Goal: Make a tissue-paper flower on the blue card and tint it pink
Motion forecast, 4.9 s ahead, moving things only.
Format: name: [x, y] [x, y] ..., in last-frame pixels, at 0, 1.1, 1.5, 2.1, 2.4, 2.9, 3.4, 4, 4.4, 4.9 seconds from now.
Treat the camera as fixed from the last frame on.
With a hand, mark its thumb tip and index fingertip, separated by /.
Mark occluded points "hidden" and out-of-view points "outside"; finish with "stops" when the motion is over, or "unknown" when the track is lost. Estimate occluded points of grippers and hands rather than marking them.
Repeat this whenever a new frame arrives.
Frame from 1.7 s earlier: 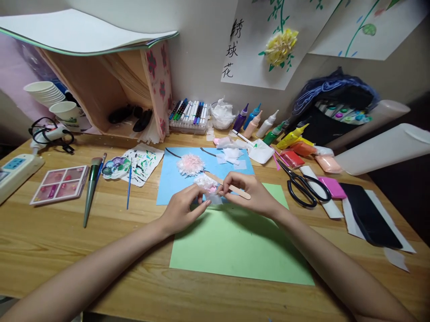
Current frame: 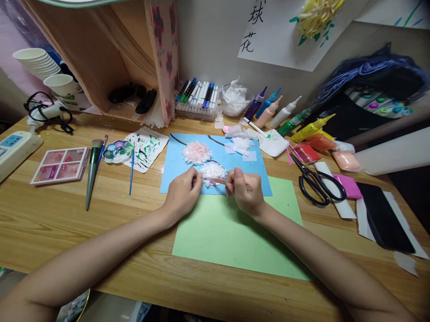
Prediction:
flat wooden craft stick: [224, 182] [222, 178] [223, 174] [229, 171] [228, 189] [225, 182] [232, 169] [248, 152] [245, 169] [230, 187]
small white tissue square: hidden hidden hidden hidden hidden hidden hidden [242, 148] [229, 181] [213, 191]
left hand: [203, 174]/[199, 184] [201, 175]/[198, 185] [201, 175]/[198, 185] [201, 176]/[197, 187] [201, 177]/[196, 187] [201, 177]/[196, 187] [200, 177]/[195, 188] [200, 176]/[197, 188] [210, 187]/[210, 180] [206, 191]/[205, 193]
right hand: [234, 168]/[233, 194] [227, 160]/[230, 189] [221, 151]/[226, 181] [230, 148]/[238, 179] [240, 183]/[241, 205] [231, 170]/[234, 195] [241, 145]/[243, 177] [249, 159]/[244, 161] [237, 178]/[240, 174] [253, 183]/[240, 201]

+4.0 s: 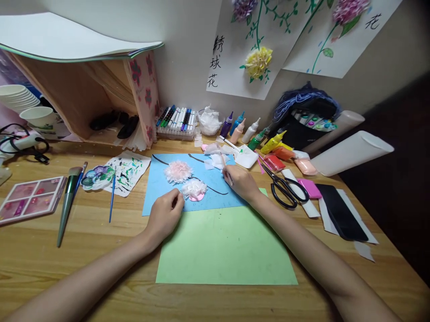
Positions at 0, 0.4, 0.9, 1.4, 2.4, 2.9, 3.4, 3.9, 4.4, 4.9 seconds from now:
flat wooden craft stick: [225, 167] [220, 185] [208, 203] [205, 196] [201, 199] [200, 197] [196, 192] [198, 194] [202, 184] [228, 169]
small white tissue square: [220, 165] [208, 198] [195, 209] [194, 203] [192, 200] [192, 199] [192, 199] [192, 199] [192, 197] hidden
left hand: [183, 195]/[180, 207] [192, 205]/[191, 198] [189, 209]/[188, 212] [188, 205]/[186, 208] [188, 197]/[185, 200] [187, 196]/[184, 198] [187, 197]/[185, 199] [187, 196]/[185, 199] [183, 192]/[183, 200] [179, 193]/[178, 207]
right hand: [227, 174]/[223, 176] [214, 194]/[216, 190] [225, 198]/[218, 215] [219, 188]/[214, 208] [204, 186]/[208, 210] [202, 184]/[209, 210] [190, 173]/[199, 201] [191, 178]/[200, 204] [198, 159]/[206, 187] [227, 174]/[225, 175]

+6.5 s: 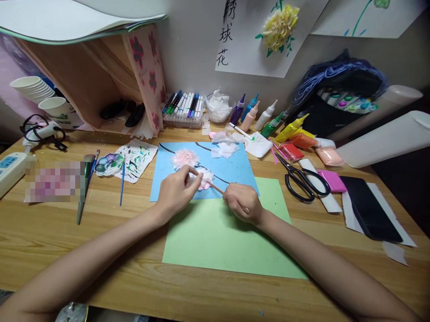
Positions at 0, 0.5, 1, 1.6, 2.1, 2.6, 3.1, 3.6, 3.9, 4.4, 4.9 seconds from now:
flat wooden craft stick: [223, 193] [214, 166] [223, 183] [210, 167] [225, 162] [230, 180] [242, 169] [242, 168] [239, 179] [221, 188] [218, 188]
small white tissue square: hidden hidden hidden hidden hidden hidden [215, 151] [213, 163] [207, 192] [199, 180] [199, 181]
left hand: [200, 176]/[195, 178] [181, 173]/[180, 182] [181, 173]/[180, 181] [182, 173]/[181, 183] [182, 177]/[181, 186] [174, 189]/[171, 195] [212, 164]/[210, 159] [214, 159]/[211, 161] [206, 192]/[205, 192] [199, 182]/[197, 183] [170, 167]/[173, 167]
right hand: [228, 194]/[228, 208] [210, 146]/[216, 170] [226, 170]/[228, 195] [204, 146]/[215, 171] [236, 146]/[236, 173] [242, 158]/[240, 181] [262, 147]/[257, 171] [265, 148]/[259, 171] [262, 156]/[255, 184] [231, 186]/[231, 203] [224, 184]/[227, 200]

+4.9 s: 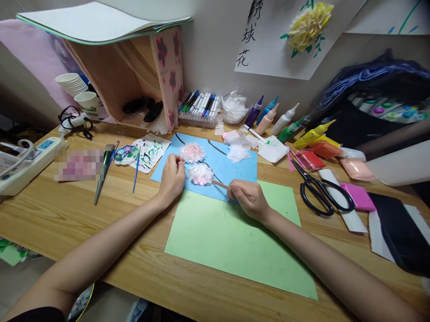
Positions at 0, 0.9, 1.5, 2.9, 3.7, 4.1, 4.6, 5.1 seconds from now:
flat wooden craft stick: [226, 187] [233, 183] [226, 184] [238, 152] [248, 148] [232, 162] stops
small white tissue square: hidden hidden hidden [231, 153] [235, 149] [214, 173] [207, 175] [208, 178]
small white tissue square: hidden hidden hidden hidden [235, 151] [225, 178] [227, 181] [226, 182]
left hand: [181, 162]/[183, 162] [182, 162]/[184, 164] [182, 163]/[185, 164] [182, 163]/[185, 164] [184, 165]/[186, 164] [203, 174]/[207, 162] [207, 175]/[208, 170] [206, 174]/[207, 175]
right hand: [232, 184]/[234, 201] [246, 169]/[247, 194] [235, 176]/[237, 197] [236, 156]/[234, 157] [243, 151]/[242, 150] [225, 168]/[228, 167] [226, 173]/[230, 164] [225, 177]/[228, 165]

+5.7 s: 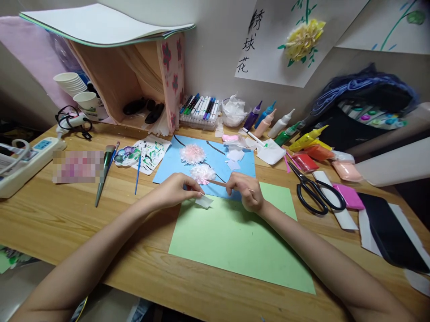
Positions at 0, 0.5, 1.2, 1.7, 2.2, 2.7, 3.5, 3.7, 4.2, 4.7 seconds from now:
flat wooden craft stick: [224, 184] [216, 181] [213, 185] [210, 169] [212, 166] [214, 181] [201, 163] [234, 149] [235, 159] [222, 171]
small white tissue square: [204, 202] [205, 186] [203, 182] [198, 176] [199, 176] [199, 180] [199, 176] hidden hidden hidden
small white tissue square: [233, 165] [233, 165] [233, 165] [233, 165] [233, 165] [233, 165] [233, 165] [233, 165] [232, 160] [206, 178]
left hand: [203, 194]/[205, 197] [202, 182]/[204, 184] [196, 174]/[195, 176] [185, 165]/[185, 172] [185, 166]/[185, 173] [185, 166]/[185, 173] [186, 166]/[186, 173] [185, 167]/[185, 174] [184, 165]/[186, 173] [205, 182]/[202, 187]
right hand: [238, 182]/[230, 197] [226, 182]/[218, 192] [225, 188]/[218, 198] [210, 151]/[211, 172] [215, 143]/[216, 168] [220, 172]/[218, 192] [195, 138]/[204, 161] [238, 128]/[235, 148] [232, 168]/[234, 171] [217, 178]/[219, 179]

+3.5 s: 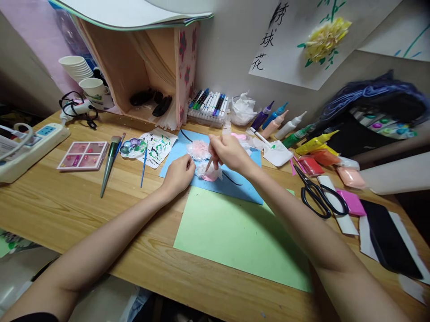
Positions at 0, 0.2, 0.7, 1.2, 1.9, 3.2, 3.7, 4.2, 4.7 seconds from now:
flat wooden craft stick: [212, 159] [247, 148] [244, 157] [232, 169] [225, 183] [224, 186] [218, 187] [221, 183] [223, 176]
small white tissue square: [241, 164] [241, 164] [241, 158] [215, 175] [211, 177] [206, 175] stops
left hand: [193, 162]/[193, 168] [193, 162]/[192, 169] [192, 160]/[193, 168] [214, 179]/[209, 184] [203, 169]/[198, 174] [193, 163]/[192, 170] [193, 164]/[193, 169] [193, 164]/[193, 170] [204, 179]/[198, 182]
right hand: [207, 133]/[215, 158] [254, 126]/[248, 147] [240, 166]/[242, 169] [226, 175]/[228, 176] [236, 179]/[233, 197] [236, 181]/[237, 200] [226, 187]/[228, 201] [227, 181]/[226, 195] [235, 165]/[230, 187]

